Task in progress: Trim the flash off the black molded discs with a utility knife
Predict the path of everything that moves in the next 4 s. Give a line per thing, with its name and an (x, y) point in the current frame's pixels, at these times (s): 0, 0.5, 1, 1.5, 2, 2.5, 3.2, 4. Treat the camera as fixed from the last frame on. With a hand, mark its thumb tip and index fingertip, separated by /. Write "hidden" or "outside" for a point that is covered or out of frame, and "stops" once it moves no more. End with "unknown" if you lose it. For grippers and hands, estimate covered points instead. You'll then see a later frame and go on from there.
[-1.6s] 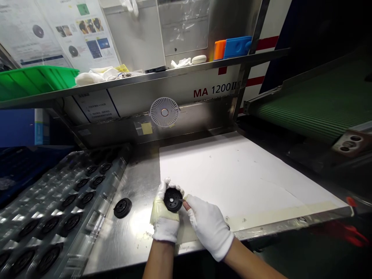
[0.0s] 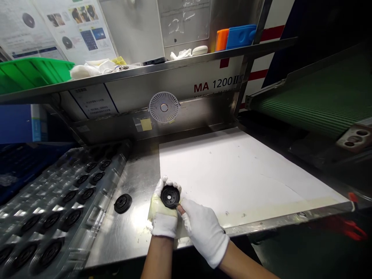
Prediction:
left hand: (165, 181)/(165, 180) (166, 182)/(166, 181) (164, 183)/(164, 177) (165, 185)/(166, 178) (165, 185)/(167, 177) (168, 186)/(171, 176) (168, 182)/(170, 179) (166, 181)/(166, 178)
right hand: (182, 207)/(181, 212) (184, 207)/(182, 212) (184, 205)/(183, 211) (185, 205)/(183, 209) (186, 204)/(184, 208) (187, 205)/(186, 210) (186, 205)/(185, 211) (189, 203)/(186, 212)

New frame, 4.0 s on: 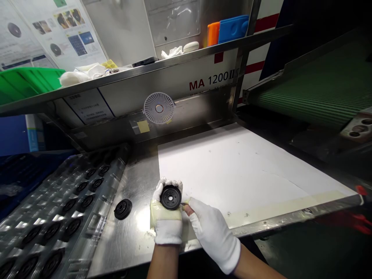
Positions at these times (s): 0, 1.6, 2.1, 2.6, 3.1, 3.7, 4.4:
black molded disc: (171, 198) (168, 207) (175, 211) (176, 218) (184, 232) (184, 228) (184, 231)
utility knife: (184, 205) hidden hidden hidden (222, 207) (226, 213) (224, 216)
left hand: (164, 184)/(163, 182) (159, 192)/(162, 184) (164, 202)/(166, 189) (166, 204)/(180, 199) (175, 205)/(198, 225) (172, 204)/(194, 213) (172, 206)/(197, 229)

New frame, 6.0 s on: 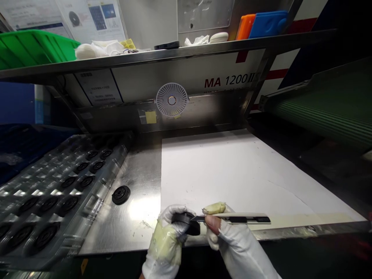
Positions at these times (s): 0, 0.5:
right hand: (209, 212)/(217, 231) (207, 214)/(215, 239)

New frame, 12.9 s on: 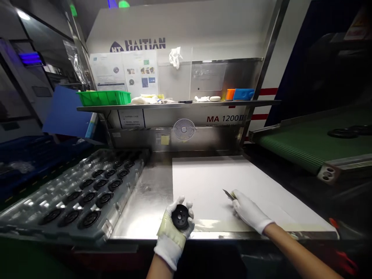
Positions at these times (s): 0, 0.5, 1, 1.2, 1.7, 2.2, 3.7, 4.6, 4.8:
utility knife: (231, 197) (231, 205) (215, 194) (205, 200) (201, 196) (204, 197) (200, 204) (203, 202) (199, 205)
black molded disc: (181, 217) (219, 200) (210, 190) (198, 190) (194, 192) stops
left hand: (179, 201)/(182, 198) (217, 189)/(219, 188) (206, 178)/(207, 178) (195, 180)/(195, 180) (191, 180)/(190, 179) (193, 182)/(194, 177) (193, 181)/(192, 179) stops
right hand: (235, 201)/(230, 202) (237, 204)/(237, 213) (217, 194)/(216, 198) (206, 200)/(206, 205) (204, 195)/(202, 198) (205, 196)/(203, 199) (202, 202)/(203, 208) (205, 202)/(204, 207) (202, 203)/(202, 210)

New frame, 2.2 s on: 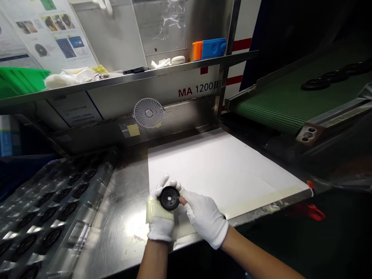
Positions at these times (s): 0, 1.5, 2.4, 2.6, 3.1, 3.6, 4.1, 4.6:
utility knife: (181, 197) (178, 207) (181, 203) (177, 209) (177, 211) (195, 194) (186, 213) (244, 192)
black molded disc: (170, 198) (169, 197) (169, 201) (168, 200) (169, 200) (169, 201) (173, 200) (194, 208)
left hand: (165, 185)/(167, 177) (165, 184)/(164, 181) (165, 187)/(165, 183) (164, 185)/(163, 182) (163, 187)/(162, 183) (163, 187)/(166, 182) (164, 185)/(168, 184) (173, 184)/(183, 181)
right hand: (182, 198)/(181, 201) (179, 207)/(181, 212) (182, 205)/(183, 210) (178, 209)/(180, 215) (179, 211)/(180, 218) (194, 194)/(197, 206) (188, 206)/(192, 218) (238, 188)/(236, 187)

